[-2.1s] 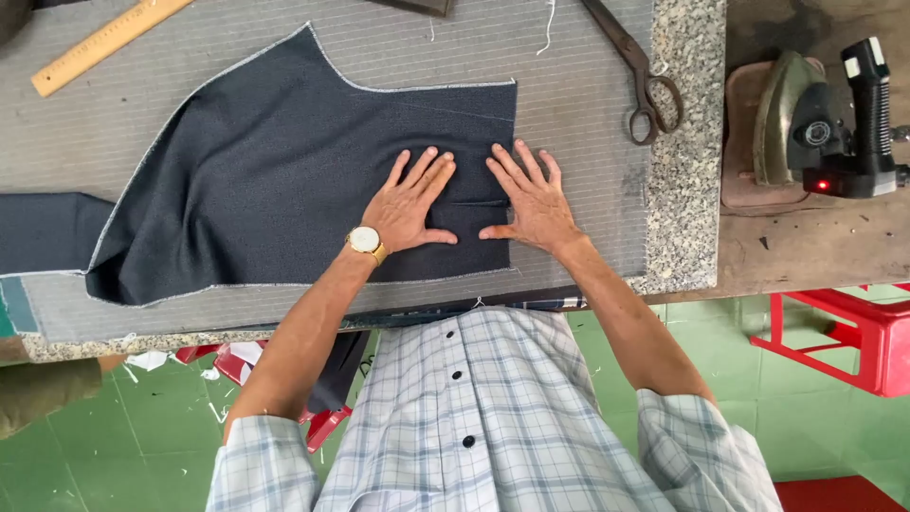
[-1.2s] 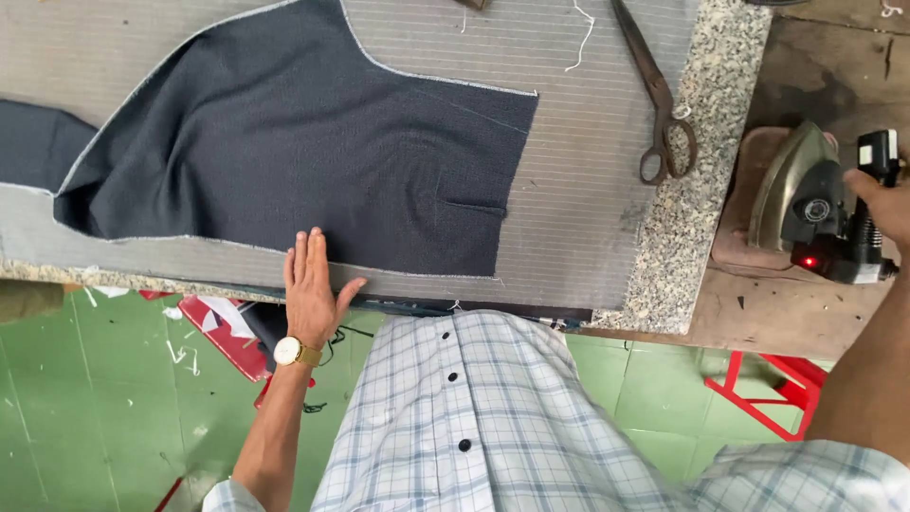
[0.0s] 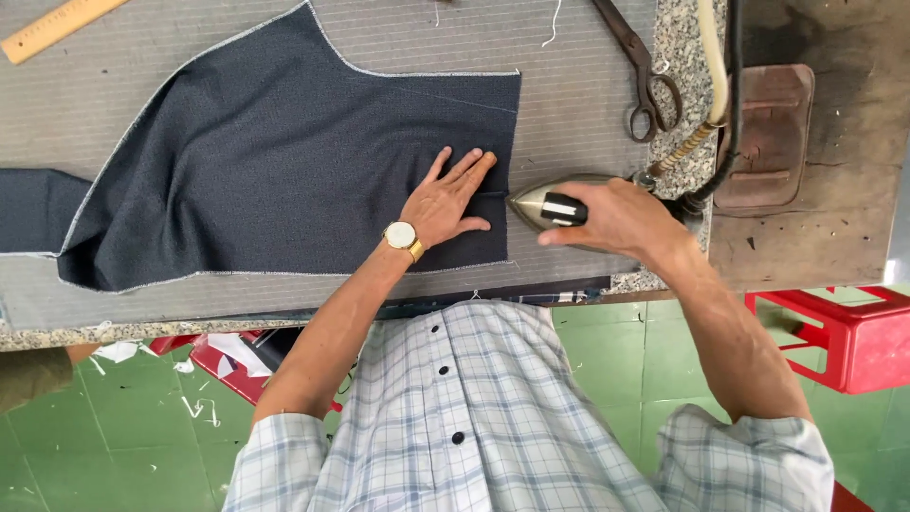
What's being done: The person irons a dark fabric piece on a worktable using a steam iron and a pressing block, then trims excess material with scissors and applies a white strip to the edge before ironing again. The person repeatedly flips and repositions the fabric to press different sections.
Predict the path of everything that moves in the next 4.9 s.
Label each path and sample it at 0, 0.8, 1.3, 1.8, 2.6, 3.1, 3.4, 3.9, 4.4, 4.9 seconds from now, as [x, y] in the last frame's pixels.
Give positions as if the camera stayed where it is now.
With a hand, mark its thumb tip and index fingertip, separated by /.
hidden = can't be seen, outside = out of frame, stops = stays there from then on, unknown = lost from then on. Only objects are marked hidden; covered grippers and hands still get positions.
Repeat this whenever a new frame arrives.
steam iron: [590, 213] [527, 179] [557, 187] [550, 186] [503, 181] [562, 187] [536, 177] [473, 178] [532, 180] [541, 179]
left hand: [491, 230]/[492, 155] [392, 209]/[353, 145] [450, 208]/[427, 147] [459, 225]/[439, 147] [369, 228]/[312, 172] [454, 213]/[431, 146] [453, 219]/[429, 145] [352, 214]/[304, 169] [442, 205]/[429, 152] [452, 218]/[435, 150]
right hand: [541, 243]/[549, 198] [461, 215]/[461, 189] [508, 214]/[518, 200] [499, 219]/[502, 201] [445, 216]/[458, 207] [514, 211]/[525, 206] [483, 210]/[488, 197] [416, 210]/[437, 202] [479, 207]/[498, 204] [490, 214]/[502, 206]

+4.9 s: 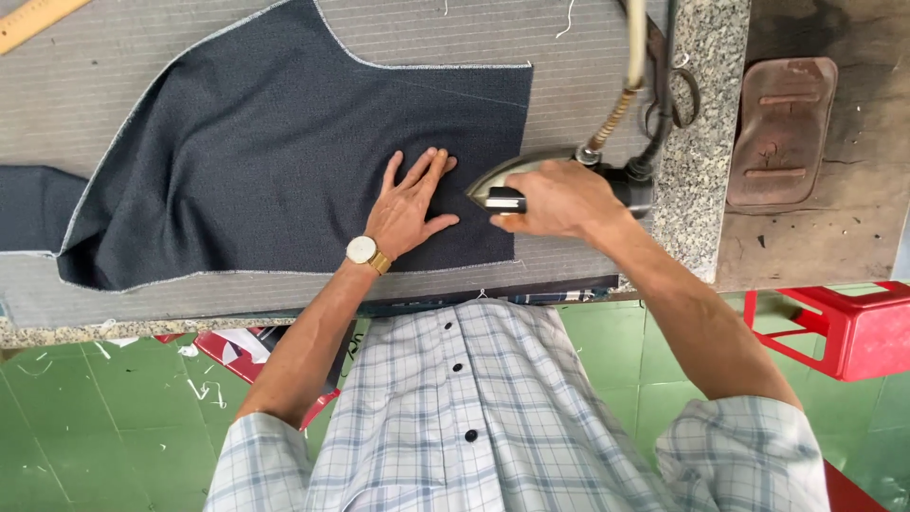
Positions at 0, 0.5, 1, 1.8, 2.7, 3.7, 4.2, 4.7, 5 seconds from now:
steam iron: [555, 188] [493, 186] [477, 185] [478, 185] [673, 234] [841, 140] stops
dark rectangular pressing block: hidden outside outside [176, 198] [473, 197] [467, 198] [465, 197] outside outside
left hand: [460, 219]/[442, 150] [321, 114]/[278, 51] outside [218, 231]/[142, 184] [471, 232]/[481, 168] [470, 227]/[480, 166] [468, 225]/[479, 168] [445, 28]/outside [448, 271]/[449, 194]
right hand: [500, 221]/[512, 212] [435, 222]/[449, 209] [414, 228]/[406, 188] [419, 226]/[438, 215] [644, 217]/[666, 230] [837, 118]/[857, 106] [501, 261]/[496, 249] [498, 261]/[497, 257] [502, 245]/[498, 245]

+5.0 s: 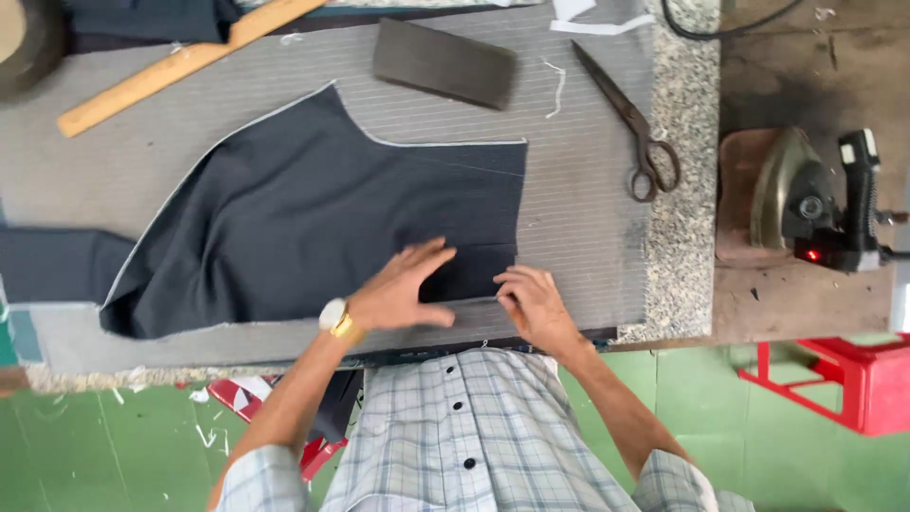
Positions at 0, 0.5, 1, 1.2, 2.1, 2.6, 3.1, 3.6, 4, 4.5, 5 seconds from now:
dark navy fabric piece: [306, 228] [278, 266] [317, 238] [293, 222] stops
steam iron: [813, 202] [813, 202] [813, 202] [813, 202] [813, 202] [813, 202] [813, 202] [819, 201] [815, 269] [502, 240] [323, 138]
left hand: [453, 321]/[454, 250] [192, 326]/[206, 303] [260, 182]/[227, 141] [362, 211]/[346, 177] [391, 182]/[376, 139] [438, 220]/[436, 172] [308, 280]/[272, 258] [305, 340]/[273, 330] [289, 363]/[269, 354] [378, 311]/[370, 298] [367, 305]/[361, 295]
right hand: [503, 298]/[500, 297] [519, 313]/[517, 296] [499, 201]/[508, 176] [474, 234]/[476, 208] [435, 243]/[471, 178] [430, 264]/[457, 191] [809, 196]/[888, 167] [832, 171]/[847, 168] [809, 232]/[836, 250] [445, 253]/[477, 225] [241, 138]/[283, 116]

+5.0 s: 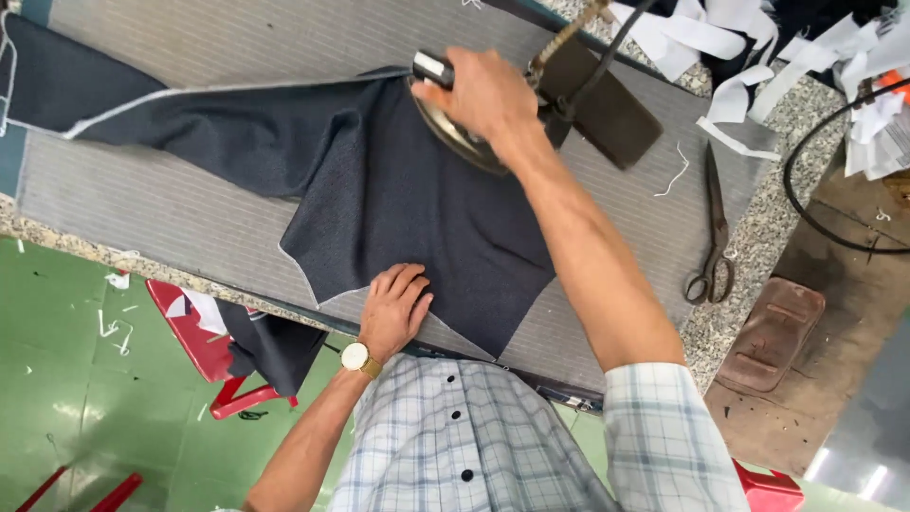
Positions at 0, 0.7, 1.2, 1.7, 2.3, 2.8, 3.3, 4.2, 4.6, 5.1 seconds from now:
steam iron: [476, 121] [583, 218] [539, 210] [522, 227] [548, 257] [544, 269] [540, 265] [519, 254] [586, 337] [700, 425]
dark rectangular pressing block: [600, 104] [600, 104] [600, 104] [600, 104] [600, 104] [602, 111] [532, 131] [371, 177] [508, 243] [523, 258]
left hand: [432, 295]/[427, 282] [434, 300]/[430, 286] [433, 299]/[429, 285] [421, 300]/[422, 288] [418, 226]/[421, 214] [559, 136]/[593, 70] unknown
right hand: [411, 85]/[453, 80] [533, 185]/[567, 204] [473, 211]/[507, 213] [460, 239]/[480, 231] [491, 279]/[497, 261] [490, 284]/[507, 268] [490, 281]/[510, 266] [468, 273]/[479, 260] [540, 356]/[554, 358] [701, 408]/[714, 421]

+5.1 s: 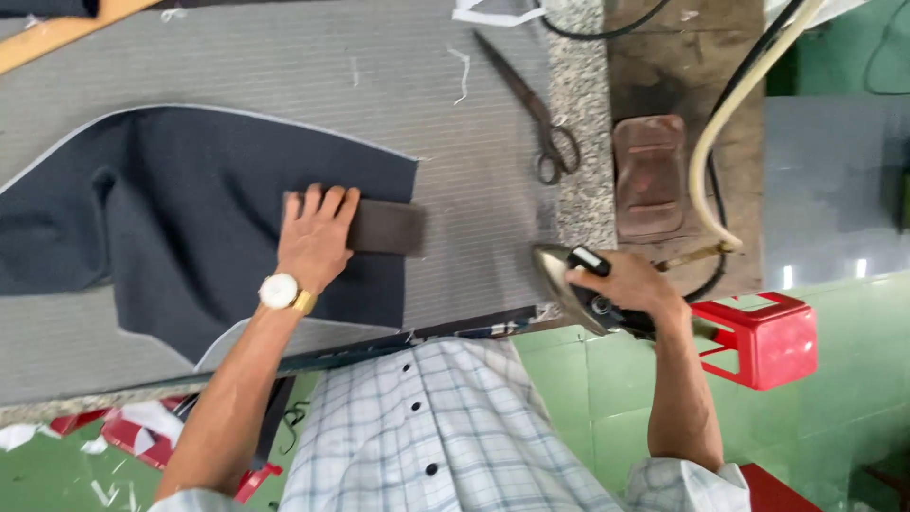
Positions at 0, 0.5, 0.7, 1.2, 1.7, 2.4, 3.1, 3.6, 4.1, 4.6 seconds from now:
dark navy fabric piece: [192, 220] [192, 220] [192, 220] [192, 220] [192, 220] [192, 220] [141, 228] [293, 323] [167, 387] hidden
steam iron: [597, 292] [685, 180] stops
dark rectangular pressing block: [358, 225] [354, 225] [352, 225] [358, 228] [349, 218] [330, 82] [298, 26] stops
left hand: [346, 255]/[353, 195] [343, 239]/[354, 191] [346, 249]/[353, 192] [342, 259]/[350, 193] [339, 255]/[347, 195] [319, 124]/[325, 55] [262, 163]/[222, 168] outside outside unknown
right hand: [567, 274]/[594, 280] [676, 132]/[699, 169] [685, 126]/[706, 145] [513, 127]/[533, 96] [448, 172]/[454, 151] [432, 164]/[425, 155] [323, 247]/[316, 239] [405, 432]/[337, 396] [448, 311]/[449, 302] [471, 233]/[474, 197]

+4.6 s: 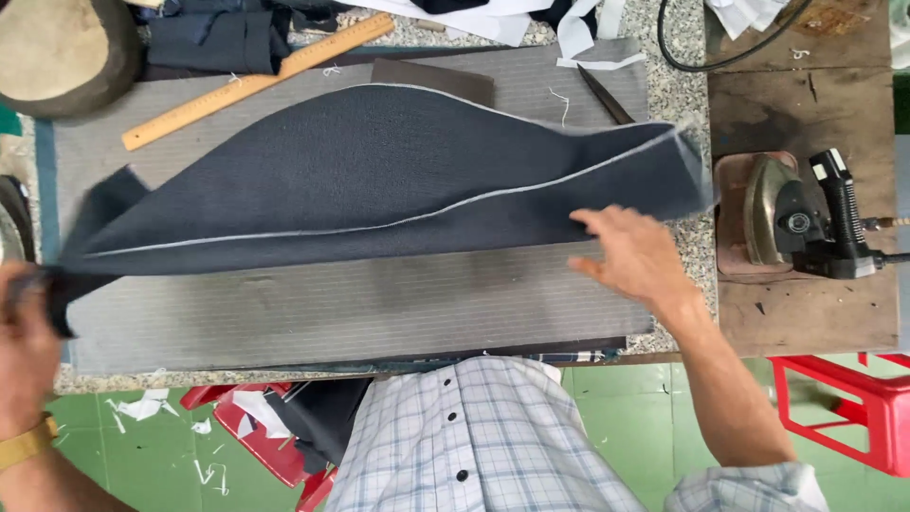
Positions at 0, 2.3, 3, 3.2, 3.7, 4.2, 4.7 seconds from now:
dark navy fabric piece: hidden [306, 189] [326, 230] stops
large metal scissors: [606, 97] [606, 97] [606, 97] [606, 97] [641, 137] [686, 181] [678, 158]
right hand: [573, 250]/[577, 218] [591, 198]/[570, 184] [527, 252]/[534, 221] [572, 241]/[578, 216] [654, 191]/[652, 165] [691, 212]/[688, 205] [683, 189]/[686, 170]

